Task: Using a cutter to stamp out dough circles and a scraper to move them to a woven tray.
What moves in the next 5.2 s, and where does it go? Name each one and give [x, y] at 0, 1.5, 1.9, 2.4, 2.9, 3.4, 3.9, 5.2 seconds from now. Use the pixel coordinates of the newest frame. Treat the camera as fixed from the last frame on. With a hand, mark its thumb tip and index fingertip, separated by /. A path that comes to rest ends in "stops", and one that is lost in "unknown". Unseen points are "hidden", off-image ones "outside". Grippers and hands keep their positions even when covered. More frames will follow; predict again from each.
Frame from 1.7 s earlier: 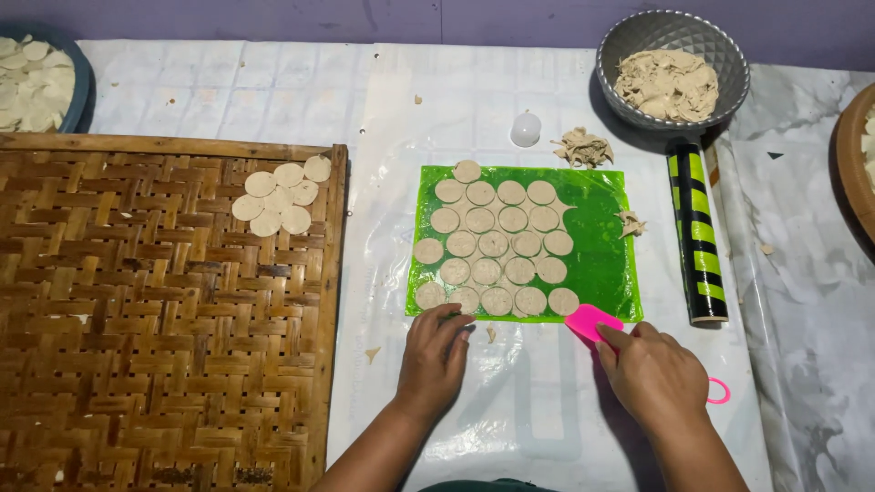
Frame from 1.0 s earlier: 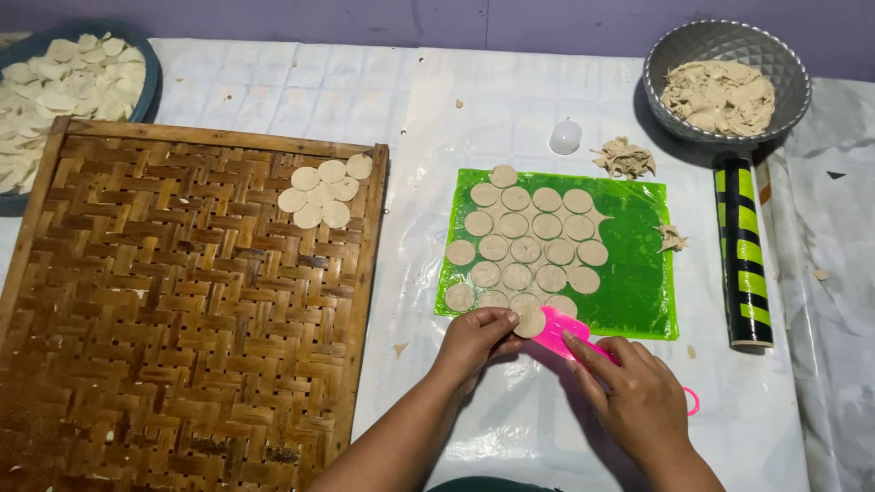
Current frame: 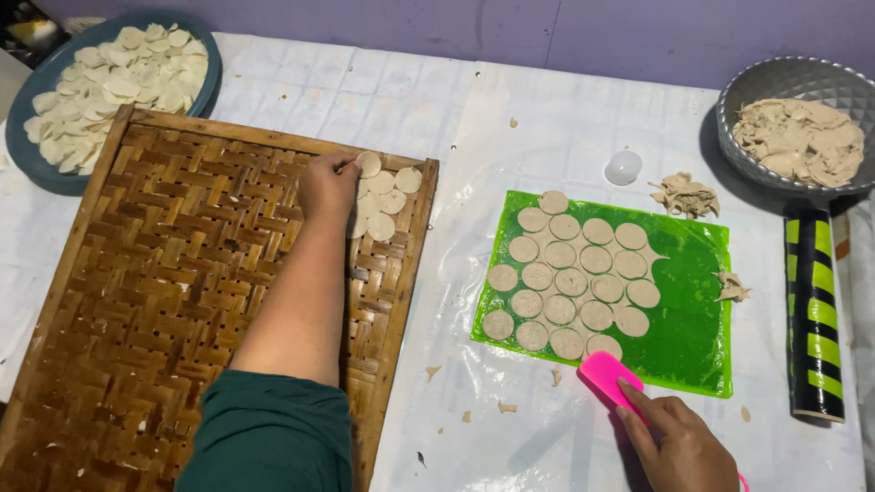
pink plastic scraper: [614, 381] [697, 332] [689, 325] [651, 378] [624, 385] [618, 385] [619, 386] [680, 351]
round dough circle: [643, 292] [643, 292] [651, 299] [594, 347] [475, 308] [376, 254] [369, 245] [368, 248]
left hand: [358, 164]/[352, 159] [515, 335]/[499, 301] [516, 335]/[499, 305] [571, 341]/[583, 351] [474, 310]/[473, 305] [364, 249]/[358, 249] [359, 239]/[351, 240] [553, 363]/[559, 354]
right hand: [626, 415]/[626, 386] [694, 352]/[700, 338] [689, 346]/[692, 331] [658, 414]/[653, 379] [639, 419]/[633, 388] [633, 421]/[629, 387] [633, 419]/[631, 389] [682, 377]/[682, 356]

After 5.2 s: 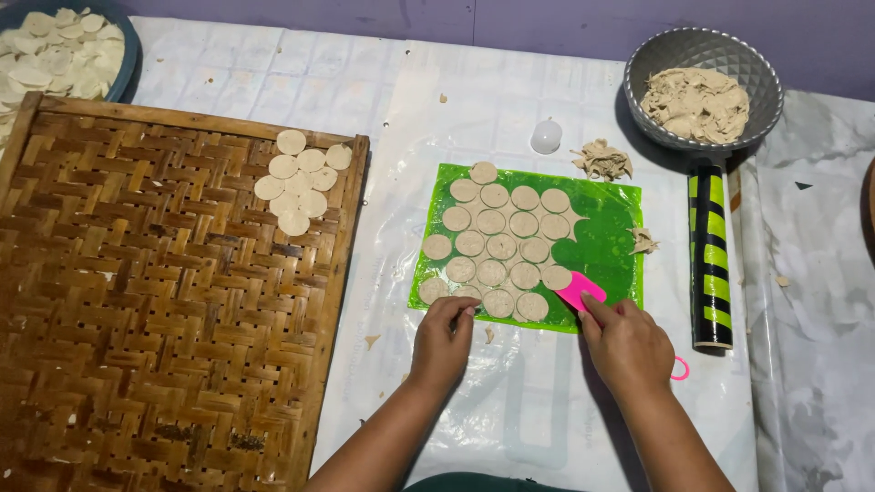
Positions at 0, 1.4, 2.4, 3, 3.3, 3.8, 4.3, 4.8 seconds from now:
pink plastic scraper: [584, 294] [539, 313] [604, 269] [596, 228] [583, 217] [603, 165] [605, 211] [585, 210]
round dough circle: [556, 276] [267, 216] [257, 214] stops
small dough scrap: [574, 217] [574, 217] [574, 217] [573, 214] [570, 206] [587, 148] hidden hidden
left hand: [470, 313]/[477, 305] [258, 220]/[254, 219] [417, 286]/[399, 261] [424, 286]/[404, 261] stops
right hand: [585, 317]/[587, 299] [549, 341]/[550, 319] [605, 289]/[610, 276] [594, 246]/[599, 233] [579, 236]/[586, 222] [617, 173]/[608, 200] [608, 227]/[618, 214] [583, 227]/[590, 217]

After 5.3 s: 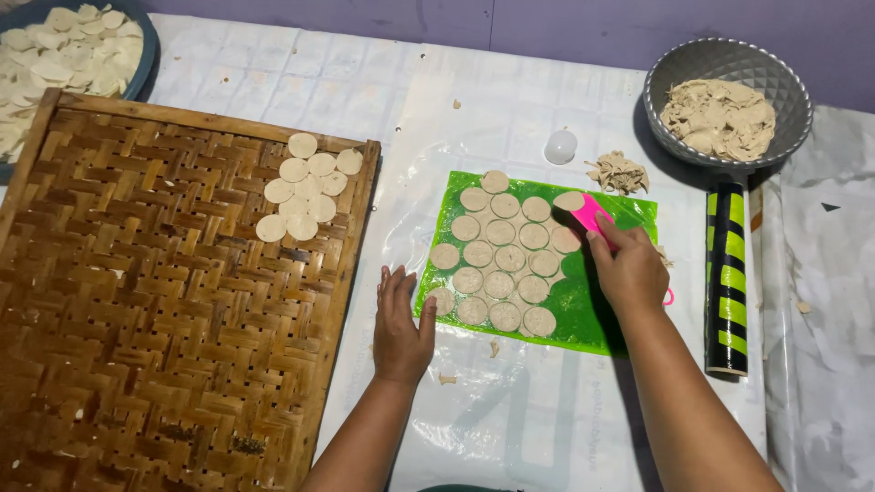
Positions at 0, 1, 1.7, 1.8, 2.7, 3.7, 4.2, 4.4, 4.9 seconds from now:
pink plastic scraper: [592, 216] [478, 341] [494, 349] [494, 348] [616, 274] [531, 268] [482, 300] [503, 301] [527, 316]
round dough circle: [569, 201] [448, 327] [272, 200] stops
round dough circle: [566, 239] [566, 239] [566, 239] [566, 239] [566, 239] [500, 253] [446, 287] [365, 246] [266, 193]
left hand: [432, 299]/[411, 277] [445, 329]/[444, 326] [265, 205]/[258, 202] [264, 202]/[257, 201] [365, 258]/[349, 231] [434, 274]/[454, 269] [438, 281]/[439, 276] [352, 243]/[355, 239] [252, 188]/[250, 184]
right hand: [591, 236]/[598, 220] [481, 374]/[479, 341] [497, 375]/[499, 345] [497, 374]/[500, 344] [612, 294]/[622, 284] [532, 299]/[534, 271] [484, 329]/[483, 300] [507, 331]/[509, 304] [529, 344]/[534, 319]

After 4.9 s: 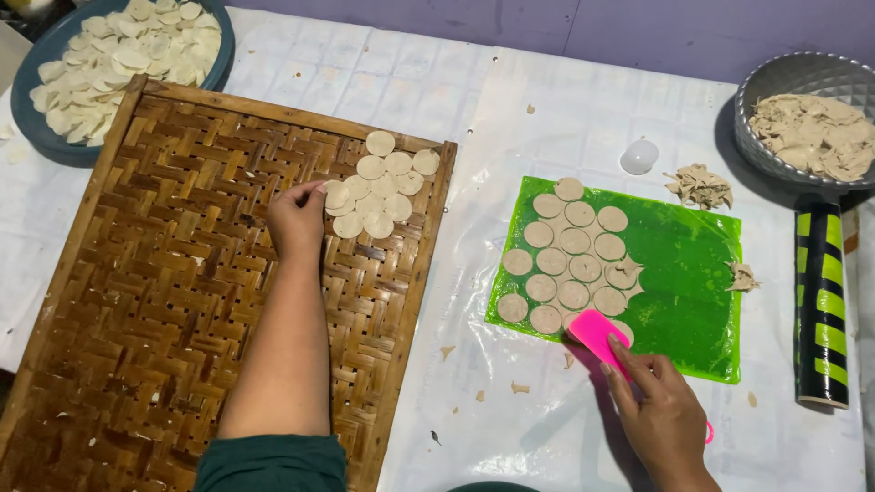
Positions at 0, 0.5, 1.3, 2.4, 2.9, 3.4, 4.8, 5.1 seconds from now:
pink plastic scraper: [600, 339] [605, 345] [706, 306] [706, 306] [706, 306] [706, 306] [681, 315] [661, 305]
small dough scrap: [632, 268] [632, 268] [639, 267] [722, 280] hidden hidden hidden hidden
clump of dough trimmings: [742, 277] [742, 277] [742, 277] [742, 277] [736, 235] [718, 198] stops
left hand: [322, 188]/[320, 183] [317, 175]/[312, 172] [506, 305]/[502, 282] [509, 309]/[507, 290] [510, 308]/[507, 290] [509, 305]/[506, 287] [506, 313]/[504, 294] [506, 314]/[503, 295]
right hand: [608, 370]/[614, 344] [611, 376]/[618, 349] [640, 280]/[651, 257] [726, 281]/[735, 276] [737, 236]/[744, 236] [729, 201]/[734, 198] [700, 353]/[687, 319] [690, 337]/[664, 315]

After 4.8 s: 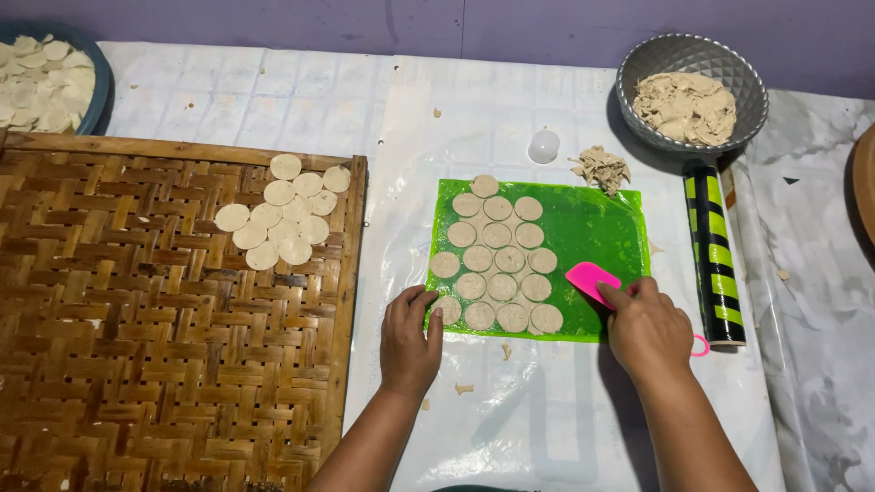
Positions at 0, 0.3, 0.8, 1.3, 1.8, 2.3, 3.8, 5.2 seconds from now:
pink plastic scraper: [596, 284] [578, 279] [567, 269] [488, 306] [513, 304] [538, 302] [580, 337] [530, 321]
round dough circle: [543, 260] [543, 260] [542, 250] [455, 297] [249, 229] [258, 197] [248, 197] [248, 197]
round dough circle: [545, 318] [545, 318] [545, 318] [545, 318] [545, 318] [545, 318] [545, 318] [343, 242]
left hand: [438, 313]/[433, 295] [438, 314]/[433, 296] [424, 302]/[424, 291] [445, 298]/[451, 302] [248, 232]/[243, 225] [254, 199]/[245, 196] [460, 334]/[462, 314] [338, 245]/[338, 241]
right hand: [616, 316]/[601, 287] [605, 303]/[582, 287] [590, 312]/[569, 276] [522, 346]/[488, 307] [545, 342]/[521, 306] [567, 342]/[546, 307] [585, 362]/[591, 347] [546, 353]/[542, 328]

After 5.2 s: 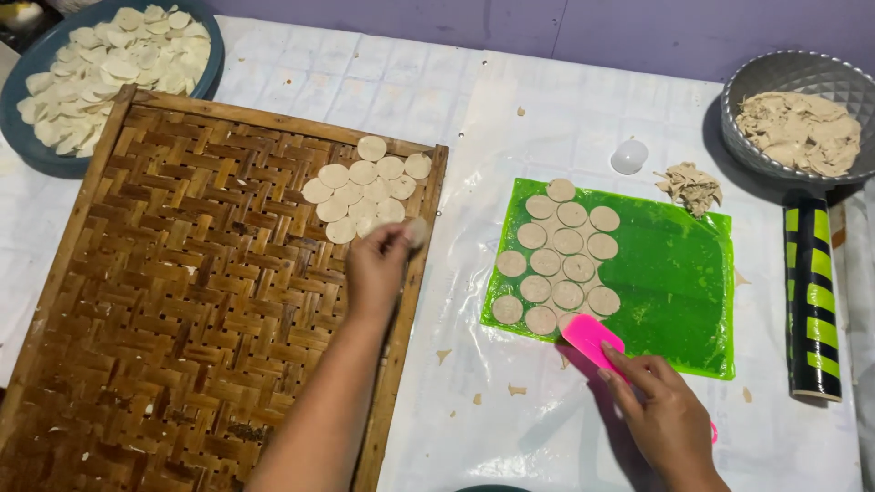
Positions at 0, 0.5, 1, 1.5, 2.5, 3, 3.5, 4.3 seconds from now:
pink plastic scraper: [595, 342] [613, 343] [611, 341] [655, 298] [636, 238] [573, 283] [533, 309] [561, 311]
round dough circle: [414, 232] [351, 161] [344, 153] stops
round dough circle: [604, 219] [604, 219] [604, 219] [604, 219] [607, 219] [540, 268] [491, 295] [406, 208]
left hand: [410, 234]/[409, 230] [341, 158]/[337, 152] [332, 149]/[330, 144] [417, 205]/[410, 190] [504, 315]/[506, 294] [489, 299]/[494, 282] [482, 292]/[479, 289] [399, 201]/[397, 196]
right hand: [609, 378]/[608, 351] [624, 379]/[627, 350] [623, 374]/[626, 345] [657, 318]/[664, 308] [631, 256]/[639, 245] [581, 313]/[582, 287] [543, 342]/[541, 314] [570, 342]/[577, 324]

